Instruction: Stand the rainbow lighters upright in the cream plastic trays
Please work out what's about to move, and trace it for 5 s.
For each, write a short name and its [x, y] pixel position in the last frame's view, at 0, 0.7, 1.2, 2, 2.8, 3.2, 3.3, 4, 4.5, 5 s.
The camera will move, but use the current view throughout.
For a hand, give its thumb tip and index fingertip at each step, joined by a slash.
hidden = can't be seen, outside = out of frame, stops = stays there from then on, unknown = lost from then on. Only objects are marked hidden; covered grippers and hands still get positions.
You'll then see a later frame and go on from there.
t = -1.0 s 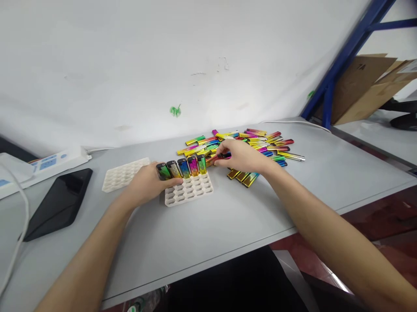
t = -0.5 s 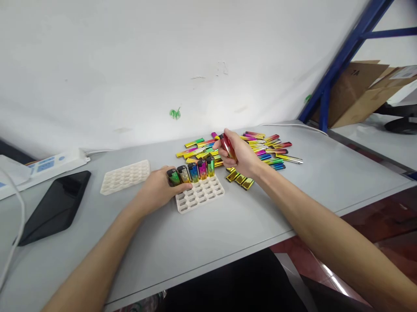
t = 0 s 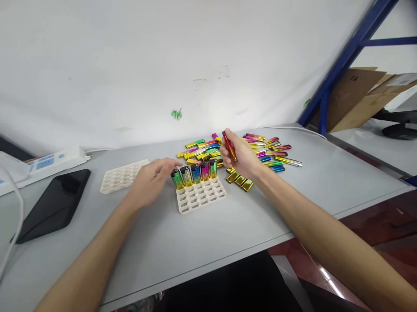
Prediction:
red and gold lighter: [229, 146] [230, 147] [231, 144] [186, 182] [176, 186] stops
green and gold lighter: hidden hidden hidden [238, 159] [238, 159] [238, 159] [238, 159] [236, 159] [239, 152] [247, 145]
left hand: [173, 159]/[180, 167] [165, 170]/[164, 167] [166, 176]/[171, 169] [172, 178]/[179, 173] [177, 182]/[180, 174] [170, 180]/[179, 174] stops
right hand: [225, 125]/[224, 145] [226, 130]/[231, 154] [232, 125]/[230, 149] [183, 190]/[186, 179] [174, 192]/[170, 185] [176, 185]/[169, 176] [181, 181]/[173, 172] [227, 166]/[241, 154] [231, 164]/[238, 141] [243, 138]/[243, 135]

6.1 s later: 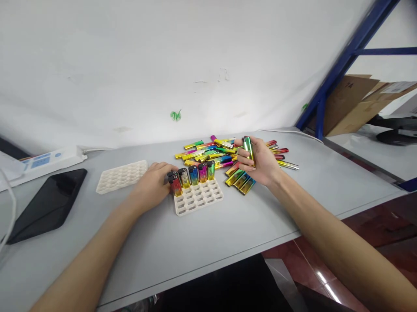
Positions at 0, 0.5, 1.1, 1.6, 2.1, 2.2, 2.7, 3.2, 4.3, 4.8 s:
green and gold lighter: [249, 149] [249, 151] [250, 152] [231, 165] [190, 182] [190, 183] stops
red and gold lighter: [233, 169] [233, 169] [233, 169] [233, 169] [233, 169] [233, 169] [233, 169] [233, 170] [243, 155] [241, 154]
right hand: [245, 135]/[239, 142] [244, 139]/[251, 157] [246, 140]/[251, 156] [225, 162]/[227, 166] [190, 190]/[192, 179] [188, 189]/[190, 180] [192, 180]/[187, 175] [221, 170]/[241, 168] [234, 142]/[240, 147] [235, 144]/[243, 162]

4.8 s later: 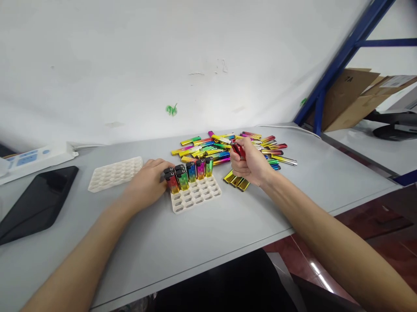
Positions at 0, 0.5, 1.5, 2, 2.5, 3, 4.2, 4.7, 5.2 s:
red and gold lighter: [238, 150] [239, 150] [198, 176] [192, 177] stops
green and gold lighter: [230, 176] [230, 176] hidden hidden [235, 171] [235, 150] [241, 152] [233, 157] [211, 171]
right hand: [233, 139]/[241, 158] [235, 139]/[241, 155] [198, 181]/[200, 173] [199, 179]/[189, 173] [223, 175]/[241, 171] [233, 157]/[226, 139] [237, 136]/[241, 162] [228, 144]/[229, 157] [205, 178]/[212, 164]

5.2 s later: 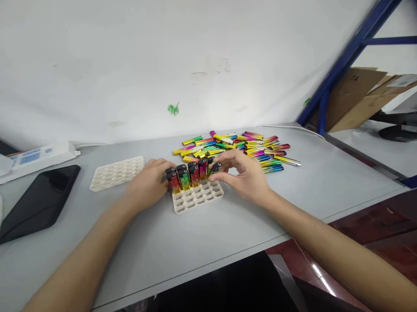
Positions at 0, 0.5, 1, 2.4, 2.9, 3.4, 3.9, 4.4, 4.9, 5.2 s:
green and gold lighter: [213, 171] [207, 176] [204, 174] stops
blue and gold lighter: hidden hidden hidden [243, 143] [242, 145] [244, 144] [227, 153] [212, 169] stops
blue and gold lighter: [243, 174] [243, 174] [243, 174] [243, 174] [243, 174] [243, 174] [243, 174] [243, 174] [238, 174] [234, 146]
right hand: [207, 178]/[215, 164] [205, 178]/[210, 173] [209, 169]/[202, 168] [238, 127]/[238, 132] [238, 133]/[240, 151] [241, 133]/[241, 150] [223, 152]/[227, 155] [208, 177]/[218, 166] [241, 180]/[244, 172] [232, 151]/[233, 151]

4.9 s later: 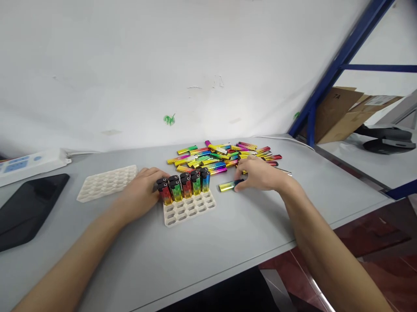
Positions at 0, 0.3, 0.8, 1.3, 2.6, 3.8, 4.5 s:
blue and gold lighter: [231, 185] [226, 157] [230, 159] [230, 164] [226, 170] [166, 201] [166, 201]
red and gold lighter: hidden hidden hidden hidden hidden [176, 163] [230, 150]
left hand: [160, 189]/[170, 183] [159, 190]/[170, 183] [161, 188]/[169, 183] [167, 184]/[180, 172] [161, 184]/[169, 181] [168, 164]/[173, 170] [166, 182]/[177, 173]
right hand: [234, 190]/[238, 182] [225, 162]/[226, 162] [228, 159]/[223, 158] [219, 157]/[226, 159] [222, 152]/[218, 167] [187, 157]/[186, 162] [230, 132]/[227, 143]

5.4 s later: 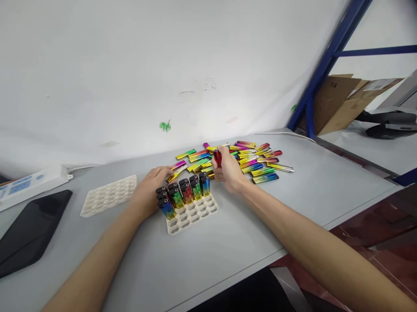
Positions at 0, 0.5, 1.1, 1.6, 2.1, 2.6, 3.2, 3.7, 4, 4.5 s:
red and gold lighter: [218, 159] [216, 163] [206, 173] [181, 200] [179, 204] stops
magenta and gold lighter: [177, 166] [177, 166] [177, 166] [172, 172] [168, 174] [171, 172] [166, 172] [157, 169] [162, 169] [163, 174]
silver and gold lighter: hidden hidden [175, 175] [175, 175] [175, 175] [197, 166] [215, 158] stops
left hand: [171, 185]/[174, 179] [170, 181]/[174, 177] [171, 183]/[172, 179] [166, 183]/[172, 177] [169, 185]/[170, 176] [176, 176]/[173, 173] [170, 173]/[163, 167] [155, 163]/[151, 162] [162, 167]/[155, 167] [166, 171]/[162, 167]
right hand: [215, 144]/[219, 164] [212, 149]/[217, 168] [195, 165]/[199, 160] [176, 212]/[177, 199] [180, 190]/[186, 198] [198, 165]/[199, 168] [211, 140]/[217, 149] [212, 139]/[208, 156] [215, 145]/[219, 162] [212, 146]/[218, 164]

